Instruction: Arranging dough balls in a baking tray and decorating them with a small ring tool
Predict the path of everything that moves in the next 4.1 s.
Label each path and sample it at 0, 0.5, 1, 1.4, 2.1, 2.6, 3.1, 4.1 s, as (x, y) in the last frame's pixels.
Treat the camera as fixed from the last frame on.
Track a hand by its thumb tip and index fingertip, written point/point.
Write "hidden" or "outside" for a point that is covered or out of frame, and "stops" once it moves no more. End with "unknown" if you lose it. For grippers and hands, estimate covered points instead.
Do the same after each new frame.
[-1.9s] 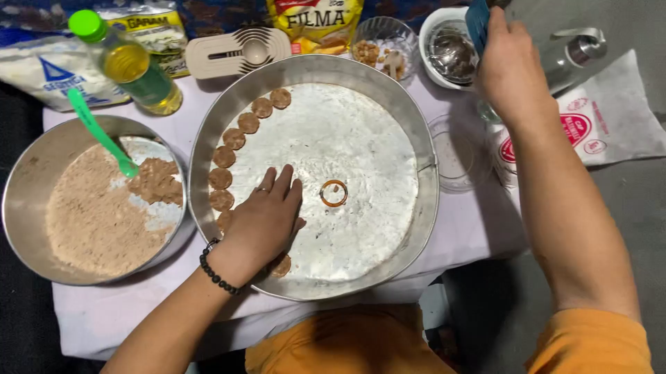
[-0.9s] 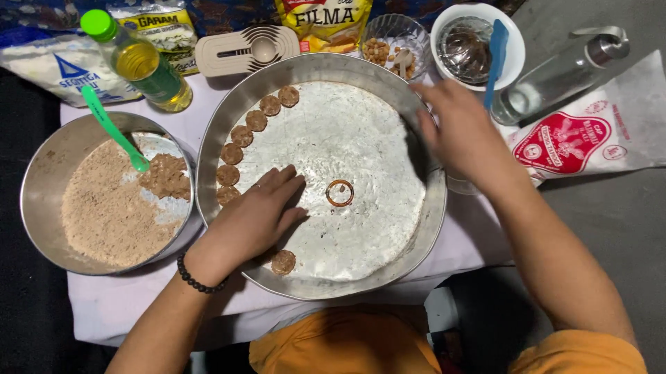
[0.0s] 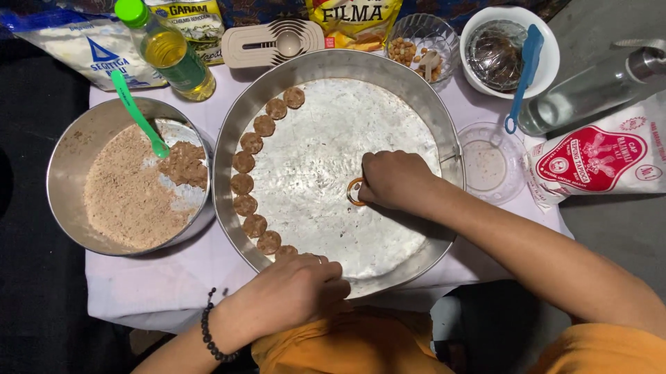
small orange ring cutter: (359, 191) (349, 138) (353, 141) (353, 141) (353, 141) (337, 145) (334, 143) (335, 151)
left hand: (347, 288)/(321, 294) (382, 297)/(369, 290) (359, 304)/(354, 295) (321, 185)/(325, 160) (327, 184)/(328, 154) (326, 187)/(320, 160) (318, 170)/(317, 150) (327, 170)/(327, 133)
right hand: (367, 190)/(375, 176) (358, 135)/(374, 131) (418, 163)/(411, 148) (393, 216)/(390, 208) (357, 222)/(361, 219) (342, 158)/(345, 143) (342, 153)/(342, 137) (499, 168)/(491, 143)

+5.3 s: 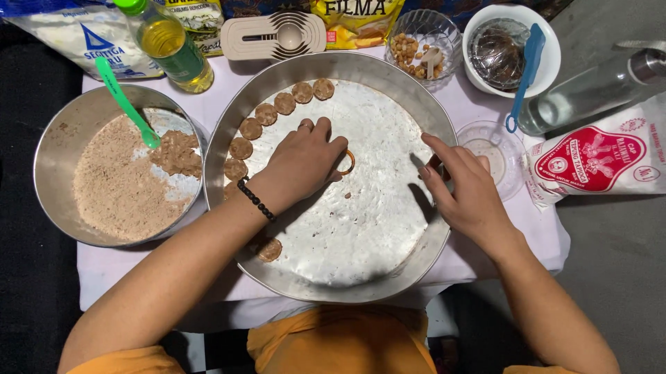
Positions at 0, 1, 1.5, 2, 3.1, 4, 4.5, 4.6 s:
small orange ring cutter: (341, 162) (338, 155) (340, 152) (347, 148) (351, 145) stops
left hand: (337, 174)/(337, 149) (337, 169)/(334, 144) (339, 167)/(332, 143) (347, 164)/(342, 138) (347, 159)/(347, 131) stops
right hand: (423, 169)/(424, 136) (391, 168)/(379, 147) (381, 136)/(365, 117) (372, 167)/(348, 150) (372, 165)/(352, 151) (371, 154)/(352, 145) (372, 163)/(358, 153) (372, 161)/(356, 151)

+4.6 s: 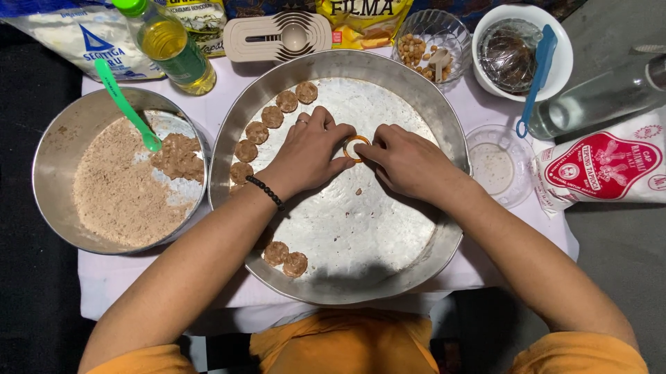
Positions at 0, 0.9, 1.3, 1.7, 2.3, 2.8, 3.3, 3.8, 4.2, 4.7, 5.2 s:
right hand: (378, 165)/(361, 155) (379, 153)/(357, 142) (379, 147)/(359, 137) (376, 152)/(359, 143) (377, 151)/(357, 140) (367, 155)/(356, 147) (371, 154)/(357, 144) (375, 155)/(357, 143) (373, 143)/(354, 137) (373, 141)/(358, 136) (373, 159)/(348, 138)

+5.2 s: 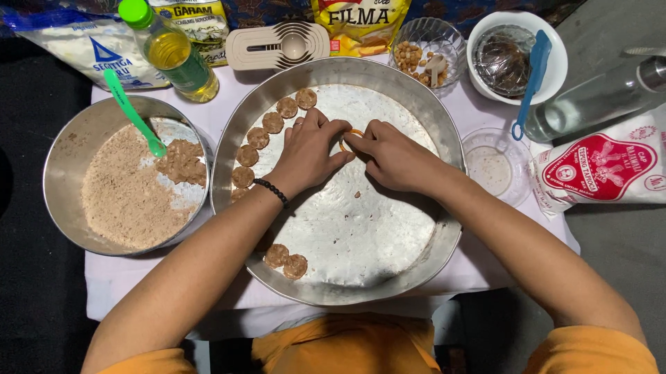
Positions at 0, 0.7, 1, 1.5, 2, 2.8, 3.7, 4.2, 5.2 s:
right hand: (370, 163)/(346, 142) (371, 163)/(345, 150) (373, 157)/(363, 155) (364, 154)/(363, 146) (361, 159)/(359, 150) (372, 162)/(349, 142) (372, 164)/(355, 153) (369, 150)/(355, 146) (452, 58)/(434, 44)

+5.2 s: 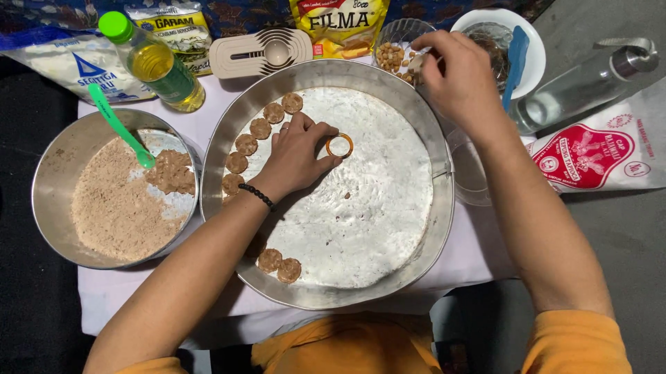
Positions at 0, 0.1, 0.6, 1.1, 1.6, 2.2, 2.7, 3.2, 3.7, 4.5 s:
small beige measuring spoon: (418, 62) (418, 64) (426, 45) (428, 49) (418, 63) (402, 64) (418, 48) (364, 117) (349, 131) (430, 50)
right hand: (432, 57)/(414, 45) (423, 69)/(412, 52) (443, 56)/(432, 43) (451, 38)/(435, 31) (430, 76)/(420, 71) (414, 66)/(411, 53) (440, 59)/(437, 45) (392, 127)/(378, 114) (377, 146)/(355, 140) (454, 62)/(437, 45)

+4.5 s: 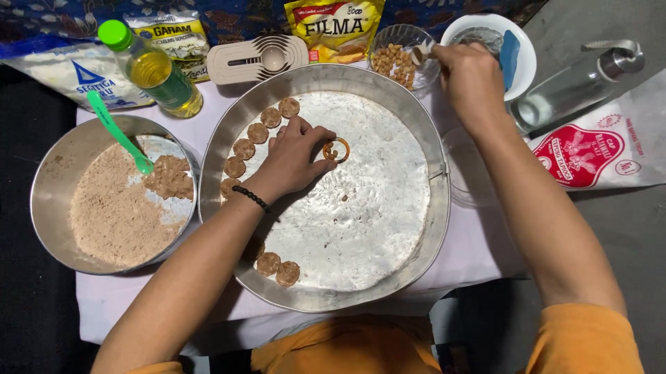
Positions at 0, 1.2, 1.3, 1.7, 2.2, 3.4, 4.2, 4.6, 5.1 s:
small beige measuring spoon: (424, 54) (367, 117) (360, 128) (352, 134) (354, 135) (420, 73) stops
left hand: (334, 165)/(332, 138) (334, 166)/(333, 138) (335, 166)/(334, 139) (334, 166)/(334, 138) (334, 167)/(334, 138) (316, 167)/(319, 137) (316, 165)/(319, 141) (321, 170)/(324, 143) (326, 165)/(323, 140)
right hand: (447, 66)/(431, 50) (392, 124)/(381, 111) (387, 136)/(373, 124) (382, 147)/(364, 136) (384, 149)/(364, 137) (405, 115)/(395, 87) (393, 153)/(383, 138) (388, 156)/(378, 138) (342, 161)/(341, 136)

